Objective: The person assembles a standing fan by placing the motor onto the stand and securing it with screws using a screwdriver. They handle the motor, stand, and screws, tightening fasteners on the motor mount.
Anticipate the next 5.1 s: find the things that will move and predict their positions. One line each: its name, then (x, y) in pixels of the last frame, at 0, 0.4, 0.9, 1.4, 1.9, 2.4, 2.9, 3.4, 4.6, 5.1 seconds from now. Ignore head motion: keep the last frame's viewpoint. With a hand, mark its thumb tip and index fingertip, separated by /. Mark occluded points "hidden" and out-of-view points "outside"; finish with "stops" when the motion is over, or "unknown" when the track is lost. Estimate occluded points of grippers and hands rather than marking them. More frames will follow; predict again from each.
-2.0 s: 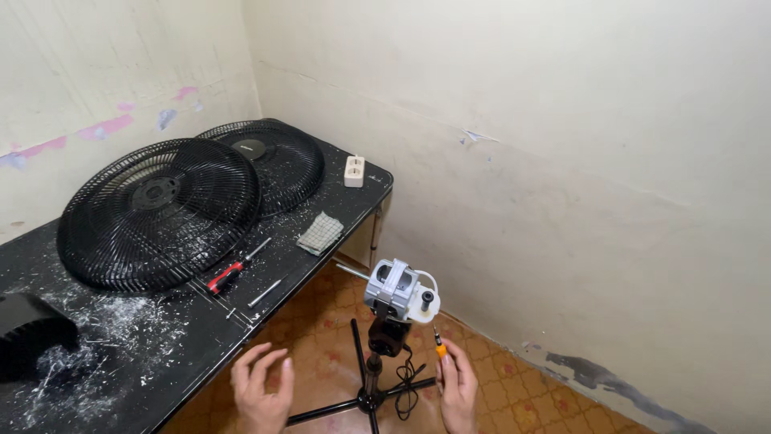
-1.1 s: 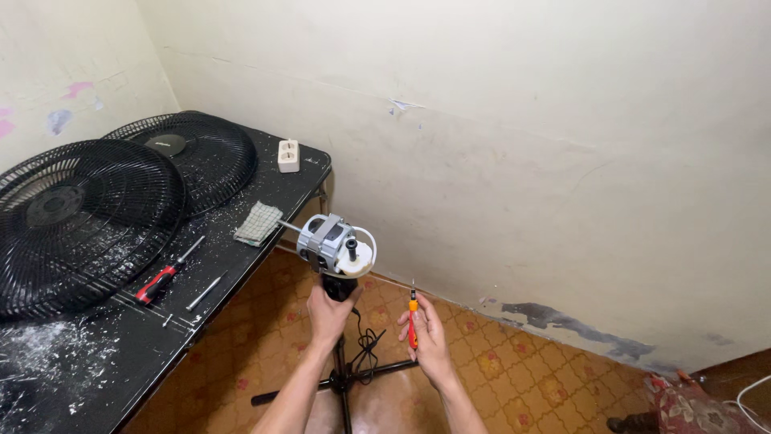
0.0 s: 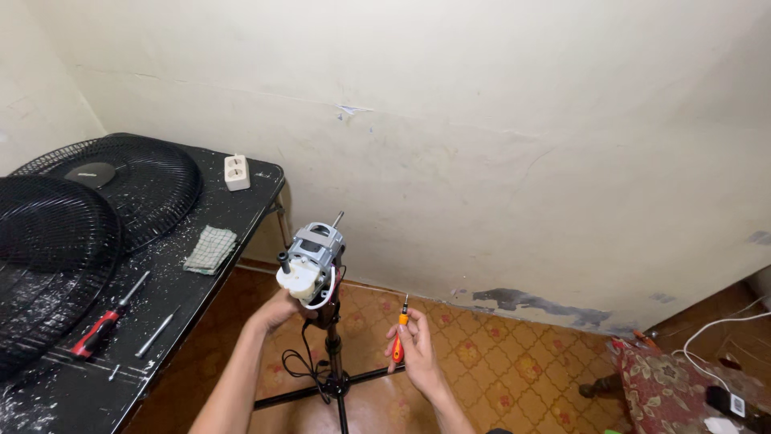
small orange screwdriver: (401, 330) (385, 330) (369, 331) (328, 328) (266, 315) (269, 305) stops
left hand: (313, 315)/(319, 285) (330, 304)/(310, 284) (330, 294)/(320, 269) (302, 334)/(304, 325) (257, 332)/(261, 317) (263, 322)/(264, 299) (270, 319)/(271, 298) (272, 324)/(272, 305) (266, 322)/(266, 301) (265, 324)/(264, 303)
right hand: (402, 325)/(401, 311) (386, 325)/(386, 310) (371, 324)/(374, 315) (328, 321)/(341, 318) (312, 291)/(362, 238) (316, 283)/(336, 220) (316, 282)/(335, 221) (317, 283)/(335, 222) (304, 281)/(335, 227) (299, 282)/(336, 233)

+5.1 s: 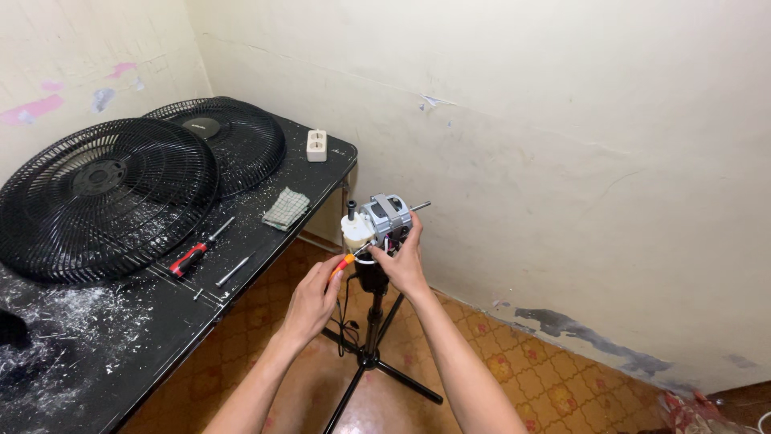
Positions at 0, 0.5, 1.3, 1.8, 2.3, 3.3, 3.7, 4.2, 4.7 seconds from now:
standing fan with exposed motor: (379, 223) (384, 223) (389, 222) (389, 224) (391, 226) (394, 226) stops
small orange screwdriver: (347, 259) (352, 262) (358, 261) (360, 261) (360, 268) (368, 267) stops
left hand: (341, 274)/(342, 256) (346, 275)/(348, 258) (354, 272)/(353, 258) (357, 275)/(354, 260) (358, 271)/(357, 266) (369, 275)/(367, 266) (365, 269)/(367, 282) (364, 276)/(361, 265) (370, 278)/(367, 263)
right hand: (371, 247)/(412, 209) (376, 248)/(414, 208) (378, 248)/(418, 208) (379, 251)/(418, 210) (384, 254)/(420, 212) (389, 254)/(419, 212) stops

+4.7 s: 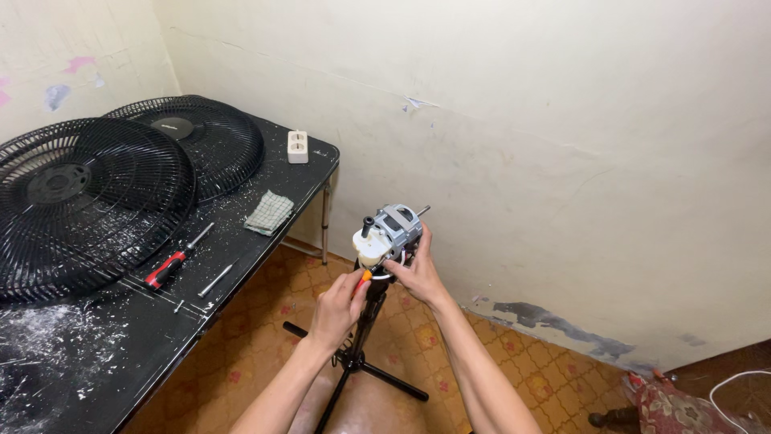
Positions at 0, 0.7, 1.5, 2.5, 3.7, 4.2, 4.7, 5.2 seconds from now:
small orange screwdriver: (365, 276) (368, 276) (186, 282) (196, 267) stops
red and black screwdriver: (177, 257) (177, 257) (177, 257) (175, 252) (273, 285) (341, 290) stops
left hand: (367, 283)/(362, 269) (363, 269)/(363, 287) (193, 288)/(185, 281) (176, 261)/(163, 256) (267, 304)/(256, 285) (335, 314)/(328, 291) (340, 312)/(333, 293) (341, 313)/(334, 296)

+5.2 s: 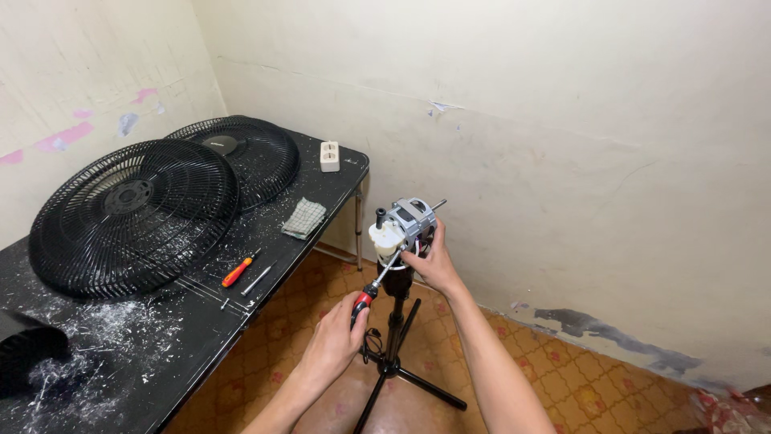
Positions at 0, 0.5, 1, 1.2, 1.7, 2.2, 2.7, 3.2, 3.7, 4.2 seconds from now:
red and black screwdriver: (370, 291) (369, 292) (367, 288) (366, 284) (360, 282) (359, 279) (363, 284) (372, 311) (432, 275) (456, 295)
left hand: (366, 310)/(360, 294) (366, 310)/(360, 294) (364, 309)/(356, 286) (365, 302)/(354, 282) (359, 297)/(350, 288) (357, 293)/(349, 274) (361, 292)/(364, 297) (362, 318)/(377, 324) (415, 306)/(407, 300) (399, 282)/(397, 251)
right hand: (402, 253)/(427, 212) (401, 253)/(428, 213) (400, 254)/(429, 212) (399, 253)/(435, 212) (404, 252)/(434, 213) (400, 252)/(439, 210) (406, 252)/(440, 212) (406, 273)/(445, 216) (432, 288)/(416, 284) (465, 303)/(445, 298)

